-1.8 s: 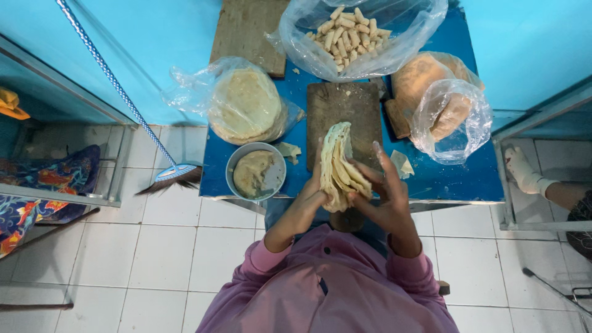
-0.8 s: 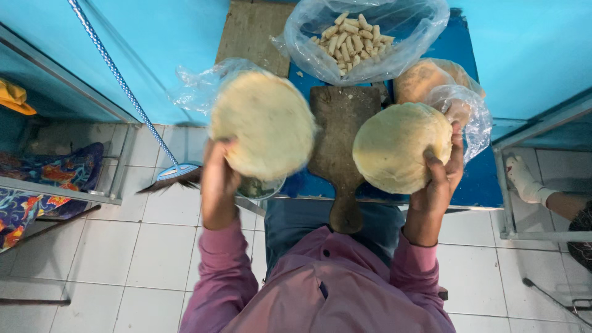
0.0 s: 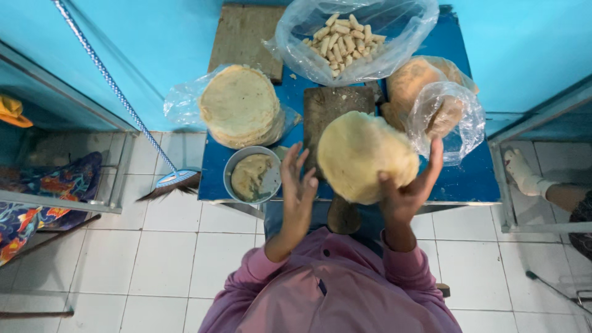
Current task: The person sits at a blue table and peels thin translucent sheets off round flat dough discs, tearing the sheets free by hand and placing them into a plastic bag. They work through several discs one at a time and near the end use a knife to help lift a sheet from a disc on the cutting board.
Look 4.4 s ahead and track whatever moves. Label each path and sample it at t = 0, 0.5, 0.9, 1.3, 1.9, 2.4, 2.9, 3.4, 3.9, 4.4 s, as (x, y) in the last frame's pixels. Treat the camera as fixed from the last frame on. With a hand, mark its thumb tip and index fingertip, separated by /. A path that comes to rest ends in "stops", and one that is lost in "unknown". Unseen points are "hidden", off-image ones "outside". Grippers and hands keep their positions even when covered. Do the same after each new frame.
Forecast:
stack of round dough wrappers: (366, 157) (332, 163) (328, 161) (328, 163) (329, 169) (325, 168) (312, 192) (244, 192) (261, 203) (287, 208)
thin round dough sheet: hidden hidden hidden hidden hidden hidden (350, 181) (383, 150) (333, 130) (338, 133)
left hand: (313, 177)/(293, 145) (287, 183)/(312, 164) (316, 202)/(309, 156) (318, 190)/(312, 155) (326, 197)/(315, 157) (323, 185)/(307, 159) (301, 186)/(292, 163) (218, 200)/(201, 177) (232, 209)/(218, 184) (265, 210)/(254, 186)
right hand: (381, 172)/(436, 147) (329, 204)/(353, 173) (321, 210)/(360, 164) (326, 204)/(355, 165) (337, 195)/(361, 161) (323, 198)/(354, 159) (363, 165)/(382, 133) (398, 133)/(423, 107) (351, 127)/(361, 94) (352, 154)/(375, 98)

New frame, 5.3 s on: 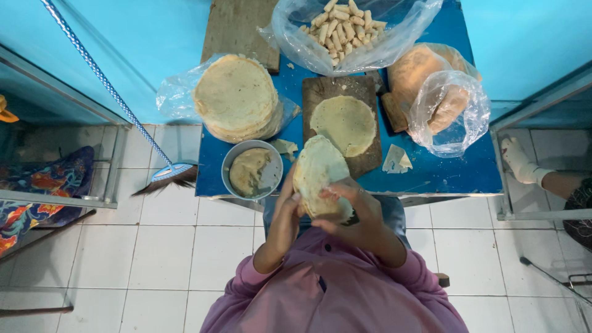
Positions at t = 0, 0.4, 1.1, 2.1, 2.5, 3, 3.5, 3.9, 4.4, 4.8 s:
stack of round dough wrappers: (322, 178) (329, 180) (326, 182) (315, 195) (258, 192) (248, 192) (265, 192) (313, 181) (321, 177) (305, 192)
thin round dough sheet: hidden hidden (336, 176) (351, 176) (402, 160) (337, 126) stops
left hand: (298, 195)/(300, 160) (308, 207)/(309, 160) (314, 197)/(303, 157) (290, 198)/(285, 166) (228, 213)/(216, 179) (217, 214)/(204, 179) (236, 211)/(223, 177) (299, 194)/(287, 162) (310, 196)/(299, 159) (277, 200)/(273, 167)
right hand: (317, 222)/(331, 189) (320, 219)/(338, 189) (353, 177)/(366, 146) (374, 174)/(393, 135) (411, 163)/(437, 130) (354, 121)/(359, 87) (359, 129)/(374, 95) (327, 194)/(342, 160) (326, 196)/(333, 172) (384, 158)/(398, 136)

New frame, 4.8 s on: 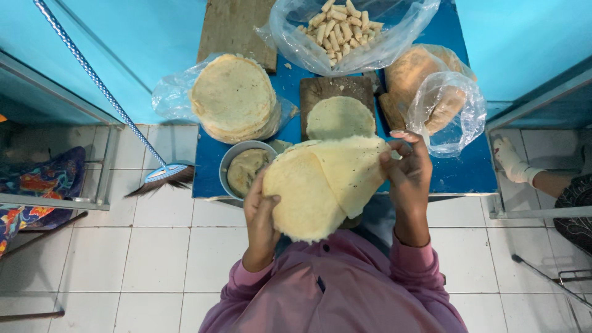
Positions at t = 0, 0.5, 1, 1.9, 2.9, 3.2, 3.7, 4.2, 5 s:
stack of round dough wrappers: (305, 191) (255, 213) (263, 209) (323, 178) (318, 177) (321, 182) (296, 190) (263, 205) (272, 207)
thin round dough sheet: (353, 172) (394, 163) (337, 130) (340, 124) (340, 124) (340, 124) (340, 124) (340, 124) hidden
thin round dough sheet: hidden hidden hidden hidden hidden hidden (357, 177) (365, 136) (335, 126)
left hand: (278, 200)/(272, 167) (214, 224)/(219, 183) (223, 220)/(226, 182) (307, 196)/(303, 159) (312, 189)/(301, 157) (324, 188)/(307, 165) (273, 186)/(264, 167) (236, 205)/(225, 189) (246, 205)/(237, 188)
right hand: (384, 157)/(398, 135) (401, 142)/(411, 121) (361, 122)/(367, 100) (324, 206)/(334, 180) (334, 187)/(343, 158) (320, 191)/(336, 152) (384, 159)/(401, 137) (375, 107)/(382, 83) (354, 130)/(368, 93)

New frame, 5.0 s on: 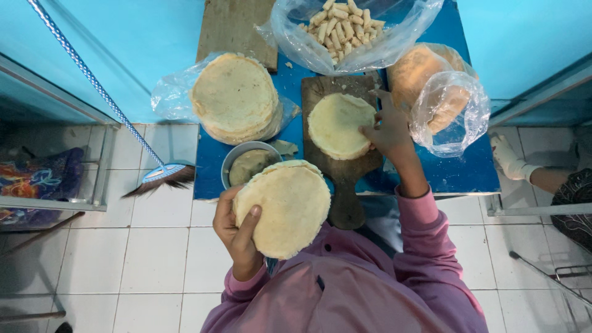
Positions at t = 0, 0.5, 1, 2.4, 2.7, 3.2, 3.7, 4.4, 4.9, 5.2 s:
stack of round dough wrappers: (282, 208) (315, 190) (339, 177) (347, 184) (340, 184) (330, 182) (336, 187) (327, 186) (271, 202) (262, 208)
thin round dough sheet: hidden hidden hidden hidden hidden hidden hidden (361, 178) (394, 183) (386, 142)
left hand: (257, 206)/(247, 189) (302, 188)/(293, 166) (325, 196)/(323, 166) (340, 199)/(337, 170) (326, 195)/(324, 169) (322, 189)/(308, 166) (334, 190)/(318, 166) (305, 182)/(303, 177) (237, 208)/(230, 184) (229, 219)/(226, 199)
right hand: (360, 130)/(375, 93) (334, 197)/(345, 171) (335, 214)/(354, 187) (353, 209)/(364, 176) (356, 198)/(367, 167) (357, 180)/(369, 161) (333, 178)/(346, 147) (372, 160)/(384, 141) (419, 154)/(436, 134) (394, 126)/(407, 100)

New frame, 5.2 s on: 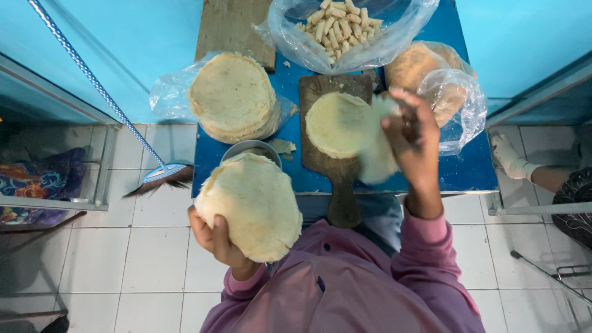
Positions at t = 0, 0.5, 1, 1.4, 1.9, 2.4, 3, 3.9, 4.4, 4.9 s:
stack of round dough wrappers: (250, 207) (252, 207) (295, 201) (327, 175) (323, 181) (322, 180) (324, 175) (323, 177) (324, 185) (331, 194)
thin round dough sheet: (377, 141) (335, 125) (343, 123) stops
left hand: (215, 218)/(214, 198) (219, 216)/(219, 204) (280, 197)/(274, 186) (313, 185)/(316, 166) (326, 191)/(313, 166) (332, 199)/(312, 165) (335, 201)/(312, 163) (304, 172)/(301, 165) (308, 172)/(309, 164) (319, 182)/(309, 186)
right hand: (385, 124)/(397, 97) (361, 118)/(368, 90) (346, 133)/(360, 111) (324, 211)/(341, 174) (337, 191)/(345, 168) (337, 199)/(342, 168) (340, 197)/(345, 166) (340, 167)/(359, 133) (340, 164)/(353, 128) (334, 181)/(337, 137)

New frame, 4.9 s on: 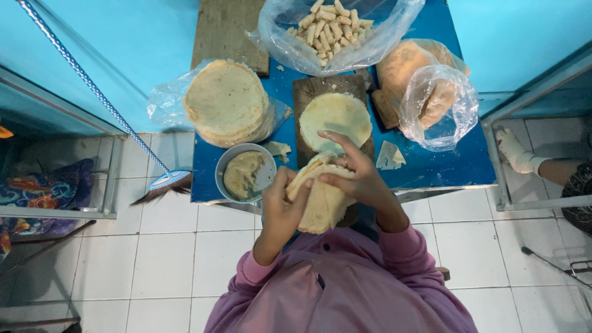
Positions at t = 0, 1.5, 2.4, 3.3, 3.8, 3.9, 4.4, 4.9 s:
stack of round dough wrappers: (321, 192) (236, 190) (319, 172) (306, 183) (266, 186) (263, 187) (283, 186) (295, 185)
thin round dough sheet: hidden hidden hidden (358, 163) (329, 123) (329, 116) (330, 125) (331, 124)
left hand: (309, 181)/(299, 184) (193, 211)/(194, 200) (302, 183)/(303, 174) (283, 184)/(280, 178) (241, 198)/(235, 193) (238, 199)/(233, 193) (263, 193)/(258, 185) (276, 189)/(273, 179)
right hand: (324, 179)/(325, 136) (350, 116)/(359, 83) (316, 210)/(331, 164) (378, 150)/(386, 132) (356, 106)/(362, 78) (350, 102)/(357, 74) (347, 120)/(359, 82) (357, 111)/(362, 79)

